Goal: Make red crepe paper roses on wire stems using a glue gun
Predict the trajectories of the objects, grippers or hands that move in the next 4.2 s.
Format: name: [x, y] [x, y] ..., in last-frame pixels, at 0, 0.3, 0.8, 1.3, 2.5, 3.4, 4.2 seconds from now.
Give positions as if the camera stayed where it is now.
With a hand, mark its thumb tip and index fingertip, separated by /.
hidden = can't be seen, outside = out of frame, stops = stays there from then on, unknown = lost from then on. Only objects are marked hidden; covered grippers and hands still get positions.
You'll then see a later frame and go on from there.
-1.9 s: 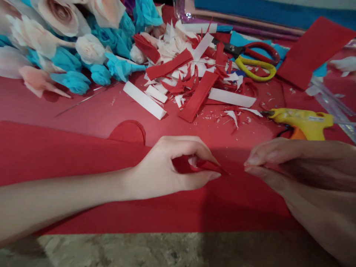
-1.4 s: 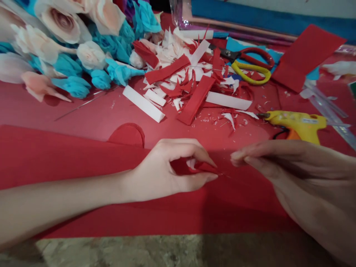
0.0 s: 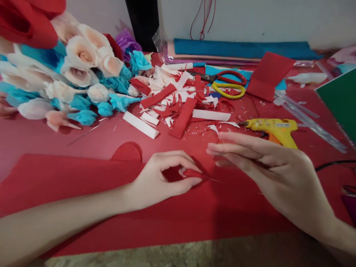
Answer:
right hand: [227, 155]/[216, 148] [228, 161]/[228, 142] [226, 166]/[227, 146] [223, 172]/[242, 175] [227, 165]/[235, 165] [232, 161]/[235, 161] [232, 156]/[227, 156]

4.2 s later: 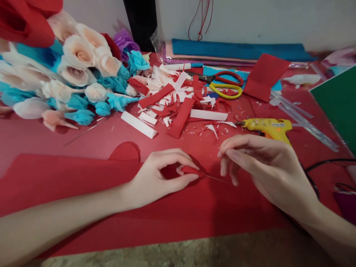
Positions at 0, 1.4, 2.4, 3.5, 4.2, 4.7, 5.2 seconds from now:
red paper rosebud on wire stem: [191, 171] [191, 169] [255, 106] [283, 103] [307, 99] [291, 105] [272, 113]
left hand: [195, 176]/[197, 173] [195, 174]/[198, 171] [216, 137]/[215, 130] [222, 162]/[232, 160] [223, 145]/[219, 152] [228, 155]/[229, 155] [214, 126]/[201, 136]
right hand: [228, 154]/[223, 154] [209, 178]/[203, 179] [252, 127]/[252, 154] [277, 137]/[271, 160] [281, 135]/[276, 159] [276, 141]/[266, 159] [260, 144]/[245, 163]

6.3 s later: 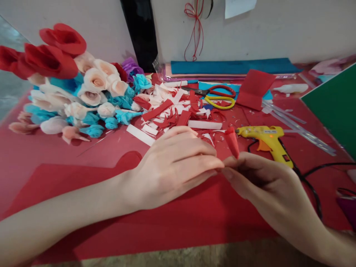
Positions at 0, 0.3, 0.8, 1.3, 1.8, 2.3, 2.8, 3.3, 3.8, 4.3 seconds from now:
red paper rosebud on wire stem: [232, 142] [224, 137] [231, 128] [230, 130] [223, 143] [218, 156] [213, 153] [224, 148] [209, 147] [206, 155]
left hand: [216, 168]/[222, 166] [211, 166]/[212, 169] [201, 148]/[193, 152] [200, 150]/[196, 147] [217, 162]/[222, 149] [223, 169]/[220, 162] [216, 161]/[210, 163] [220, 169]/[219, 148] [185, 155]/[191, 158] [187, 170]/[188, 171]
right hand: [220, 169]/[220, 175] [219, 164]/[215, 171] [228, 157]/[225, 163] [231, 152]/[217, 162] [226, 167]/[219, 178] [221, 173]/[213, 176] [218, 168]/[212, 180] [225, 166]/[217, 172] [208, 158]/[213, 166] [206, 166]/[212, 173]

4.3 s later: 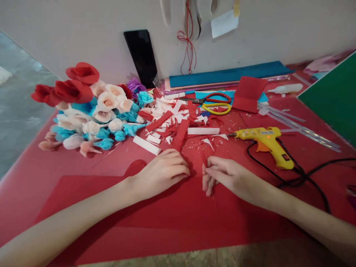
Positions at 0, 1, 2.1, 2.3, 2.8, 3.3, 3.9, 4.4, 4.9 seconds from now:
red paper rosebud on wire stem: [204, 159] [212, 146] [236, 159] [240, 148] [257, 146] [254, 159] [244, 168] [234, 165] [234, 166]
round red crepe paper petal: hidden [193, 166] [214, 169] [217, 158] [229, 149] [224, 151] [234, 165] [229, 163] [231, 164]
left hand: [189, 174]/[189, 175] [188, 159]/[190, 156] [201, 130]/[190, 150] [191, 132]/[196, 114] [220, 151]/[233, 153] [216, 151]/[231, 146] [229, 172]/[244, 159] [235, 175]/[249, 166] [239, 182]/[248, 161]
right hand: [205, 169]/[211, 175] [209, 158]/[205, 166] [225, 178]/[221, 191] [229, 165]/[228, 176] [234, 162]/[231, 166] [230, 171]/[228, 177] [233, 173]/[237, 181] [232, 173]/[233, 184] [234, 172]/[234, 176]

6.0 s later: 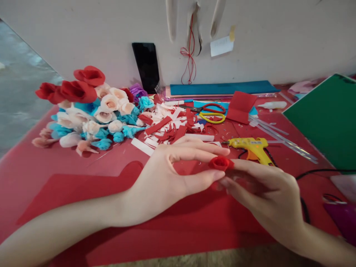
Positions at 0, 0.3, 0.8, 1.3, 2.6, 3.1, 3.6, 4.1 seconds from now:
red paper rosebud on wire stem: [220, 164] [220, 164] [220, 164] [219, 161] [205, 203] [203, 200] [202, 198] [201, 195]
round red crepe paper petal: [223, 163] [223, 163] [223, 163] [227, 162] [206, 203] [204, 200] [203, 198] [202, 195]
left hand: [224, 173]/[230, 169] [224, 172]/[229, 166] [222, 172]/[230, 166] [205, 149]/[220, 141] [194, 205]/[202, 209] [193, 200]/[199, 207] [194, 197]/[198, 204] [194, 195]/[196, 203]
right hand: [219, 178]/[219, 169] [222, 173]/[223, 170] [219, 177]/[220, 165] [223, 177]/[224, 175] [210, 208]/[208, 212] [209, 205]/[204, 206] [207, 202]/[202, 204] [207, 200]/[202, 203]

